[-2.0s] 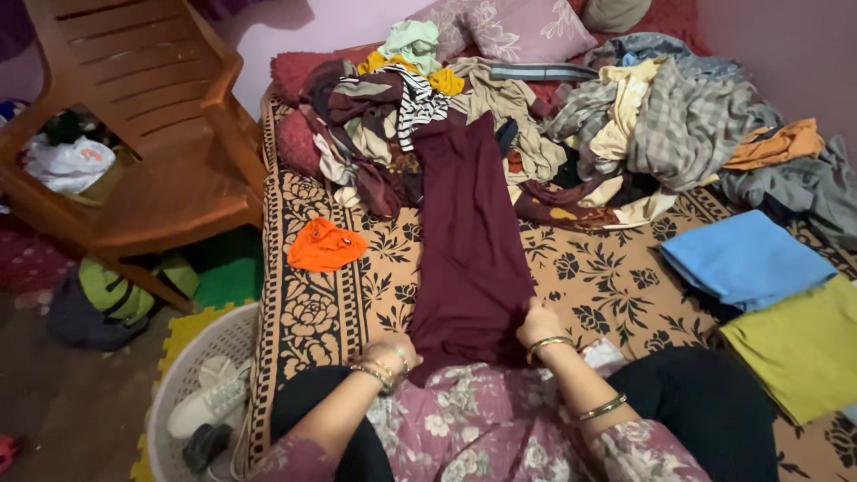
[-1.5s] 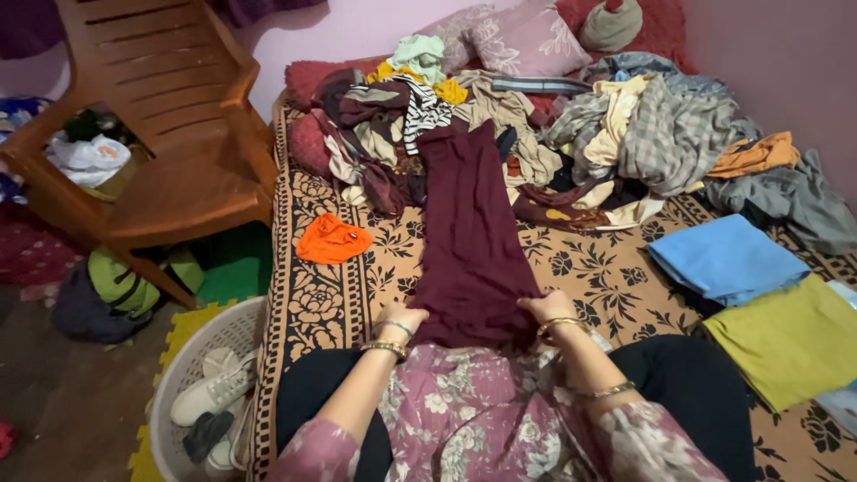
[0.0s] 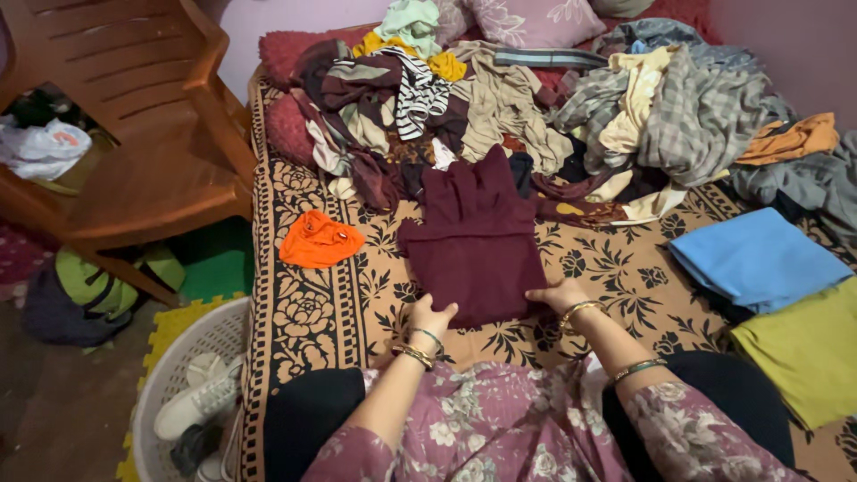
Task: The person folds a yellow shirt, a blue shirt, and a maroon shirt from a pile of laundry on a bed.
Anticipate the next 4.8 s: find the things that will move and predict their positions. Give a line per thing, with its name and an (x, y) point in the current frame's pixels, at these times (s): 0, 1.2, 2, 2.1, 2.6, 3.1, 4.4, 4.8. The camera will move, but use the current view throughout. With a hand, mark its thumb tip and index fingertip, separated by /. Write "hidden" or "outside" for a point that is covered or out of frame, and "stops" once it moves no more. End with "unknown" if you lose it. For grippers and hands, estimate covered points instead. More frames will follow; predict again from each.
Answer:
maroon garment: (475, 248) (519, 201) (521, 235) (517, 219) (478, 159) (480, 282) (485, 299) (482, 305)
left hand: (457, 307)/(442, 302) (462, 127)/(471, 112) (442, 124)/(441, 109) (442, 130)/(412, 103) (410, 79)/(397, 29) (453, 366)/(448, 333) (412, 286)/(387, 283) (413, 268)/(405, 266)
right hand: (528, 296)/(535, 297) (601, 123)/(584, 119) (637, 112)/(621, 105) (629, 124)/(617, 117) (572, 43)/(568, 37) (580, 308)/(596, 312) (543, 269)/(555, 249) (524, 265)/(536, 257)

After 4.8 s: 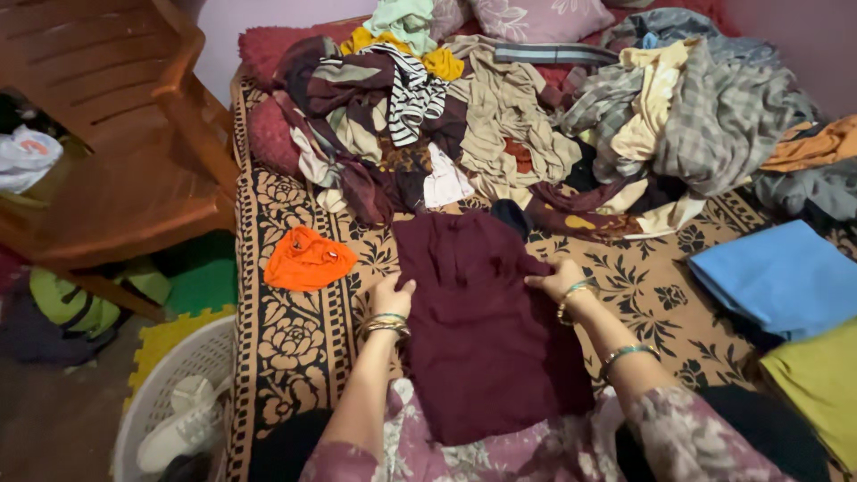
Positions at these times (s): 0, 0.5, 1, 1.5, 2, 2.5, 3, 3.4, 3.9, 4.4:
maroon garment: (485, 328) (488, 327) (489, 324) (491, 331) (485, 325) (524, 458) (499, 368) (492, 348) (487, 343) (521, 426)
left hand: (409, 290)/(401, 287) (412, 274)/(407, 252) (424, 229)/(398, 237) (426, 242)/(398, 227) (430, 312)/(400, 291) outside (430, 307)/(408, 317) (430, 247)/(418, 260) (423, 224)/(422, 218) (425, 400)/(438, 392)
right hand: (530, 282)/(543, 272) (495, 233)/(489, 205) (482, 191)/(482, 185) (497, 234)/(515, 200) (538, 301)/(548, 289) outside (520, 288)/(536, 268) (499, 242)/(509, 253) (497, 203)/(498, 195) (580, 376)/(571, 366)

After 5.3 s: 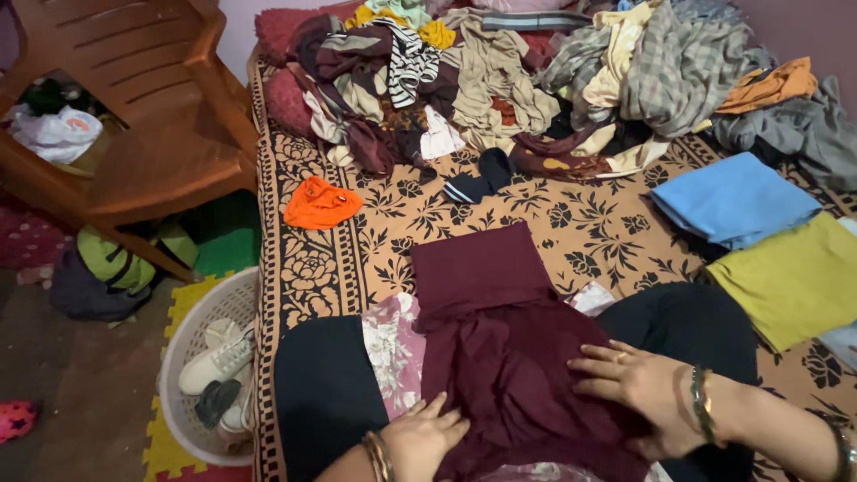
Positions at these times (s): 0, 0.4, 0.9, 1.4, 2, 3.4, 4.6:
maroon garment: (509, 355) (508, 346) (488, 271) (482, 277) (474, 212) (476, 219) (479, 231)
left hand: (444, 474)/(461, 404) (419, 422)/(449, 411) (431, 222)/(400, 205) (462, 291)/(410, 270) (418, 216)/(415, 214) (451, 213)/(449, 196) (441, 220)/(418, 234)
right hand: (636, 442)/(572, 378) (646, 394)/(595, 400) (530, 204)/(551, 172) (517, 250)/(549, 242) (521, 207)/(523, 209) (507, 211)/(508, 184) (533, 202)/(526, 218)

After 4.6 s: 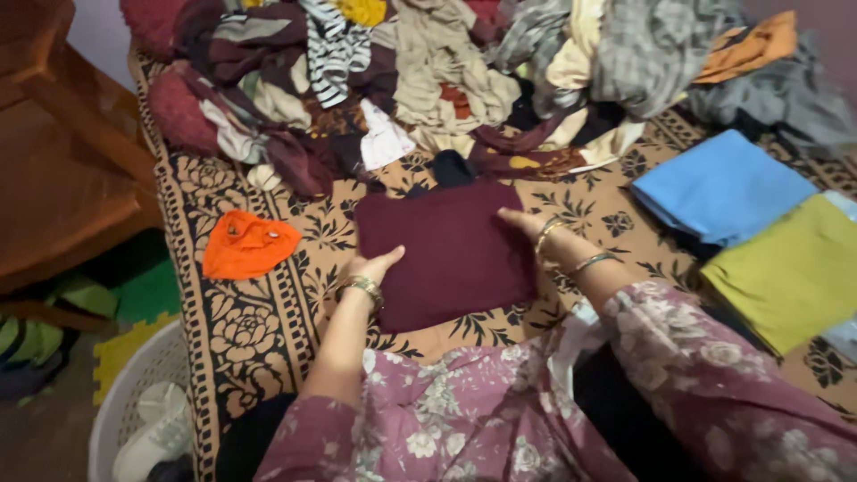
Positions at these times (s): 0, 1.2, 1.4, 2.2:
maroon garment: (446, 254) (845, 196) outside (818, 303)
left hand: (400, 249)/(376, 264) (722, 240)/(697, 219) (851, 319)/(823, 306) (501, 240)/(505, 232)
right hand: (504, 212)/(497, 227) outside outside (750, 240)/(801, 216)

